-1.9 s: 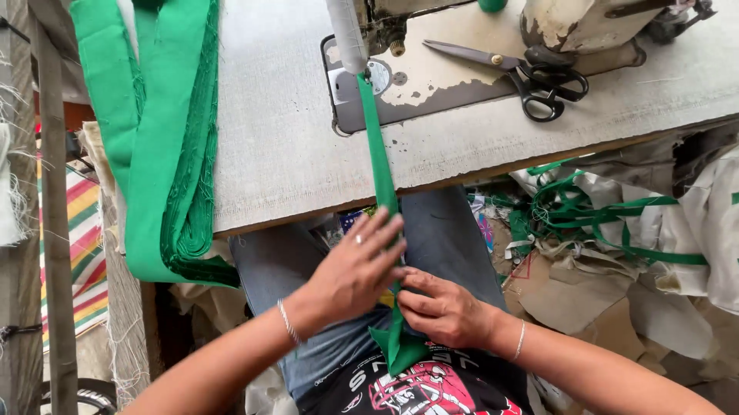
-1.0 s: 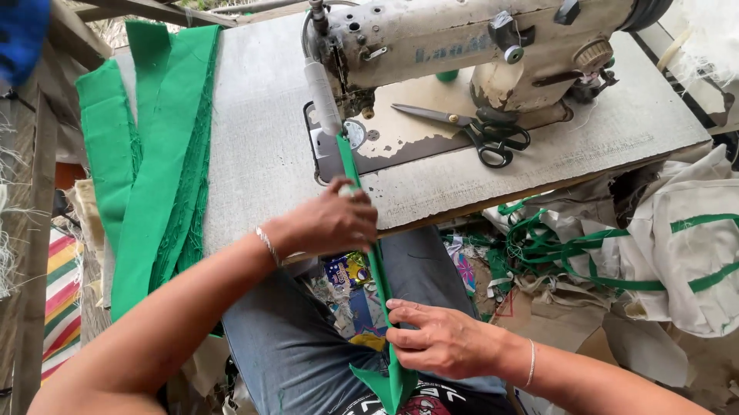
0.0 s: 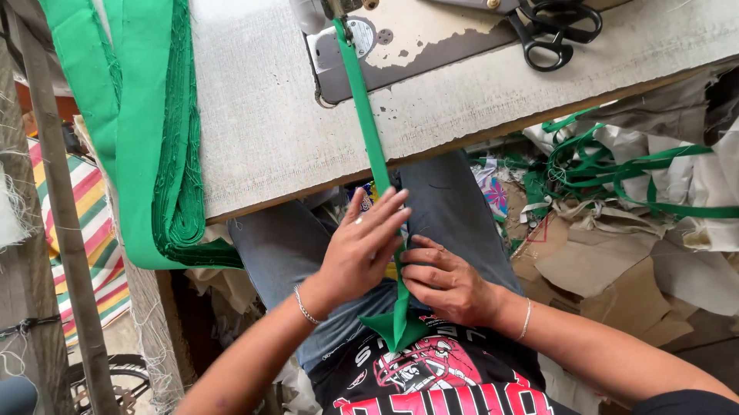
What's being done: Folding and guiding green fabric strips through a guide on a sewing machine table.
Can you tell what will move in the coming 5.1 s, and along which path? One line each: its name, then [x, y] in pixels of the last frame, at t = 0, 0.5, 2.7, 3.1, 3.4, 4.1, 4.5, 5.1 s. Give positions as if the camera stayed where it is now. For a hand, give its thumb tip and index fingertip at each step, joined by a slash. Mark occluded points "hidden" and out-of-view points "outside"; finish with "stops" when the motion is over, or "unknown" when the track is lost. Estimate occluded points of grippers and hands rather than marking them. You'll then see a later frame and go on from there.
folded green fabric strip: [379, 171] [378, 181] [378, 147] [369, 100] [355, 91] [347, 104] [358, 114] [364, 127]
left hand: [404, 238]/[412, 209] [404, 237]/[414, 240] unknown
right hand: [415, 292]/[402, 288] [405, 300]/[401, 296] [404, 214]/[398, 219] [392, 128]/[381, 143] [365, 79]/[361, 95] [358, 151]/[356, 148] [396, 192]/[380, 204] [426, 179]/[382, 210]

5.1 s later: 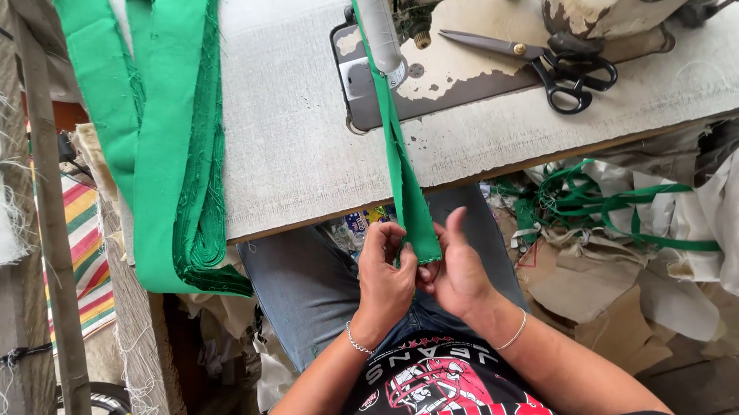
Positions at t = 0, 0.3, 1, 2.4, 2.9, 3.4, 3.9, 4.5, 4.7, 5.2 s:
folded green fabric strip: [397, 156] [398, 162] [397, 162] [397, 173] [397, 173] [397, 176] [398, 158] [406, 163] [406, 168] [403, 154]
left hand: [405, 243]/[402, 234] [403, 245]/[404, 240] [408, 227]/[408, 230] [404, 253]/[399, 260] [410, 258]/[408, 253] [407, 258]/[408, 254] [394, 237]/[416, 224] [397, 118]/[395, 102] [406, 147]/[398, 109] [401, 223]/[413, 197]
right hand: [457, 209]/[410, 237] [427, 222]/[412, 248] [423, 240]/[417, 220] [423, 249]/[418, 259] [420, 253]/[416, 261] [422, 260]/[407, 253] [418, 259]/[413, 261] [431, 263]/[430, 262] [429, 262]/[421, 257] [431, 260]/[419, 258]

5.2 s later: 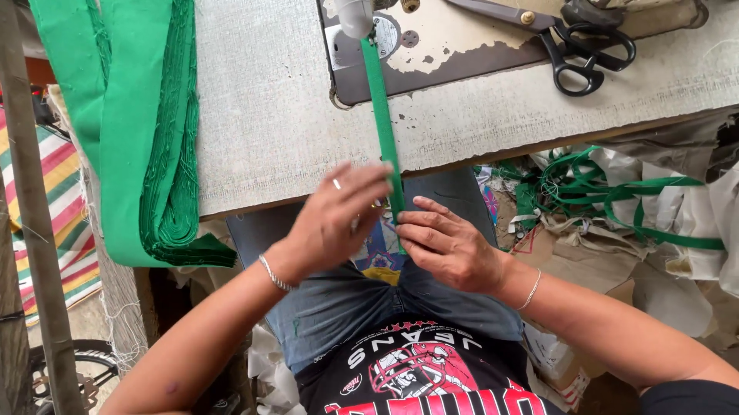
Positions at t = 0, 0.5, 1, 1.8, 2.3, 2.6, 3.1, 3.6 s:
folded green fabric strip: [386, 133] [388, 117] [384, 134] [385, 139] [385, 135] [382, 130] [392, 140] [388, 139]
left hand: [383, 207]/[395, 180] [395, 235]/[416, 198] [403, 217]/[411, 222] [402, 210]/[408, 221] [406, 203]/[409, 210] [392, 198]/[384, 200] [399, 179]/[396, 123] [330, 48]/[324, 48]

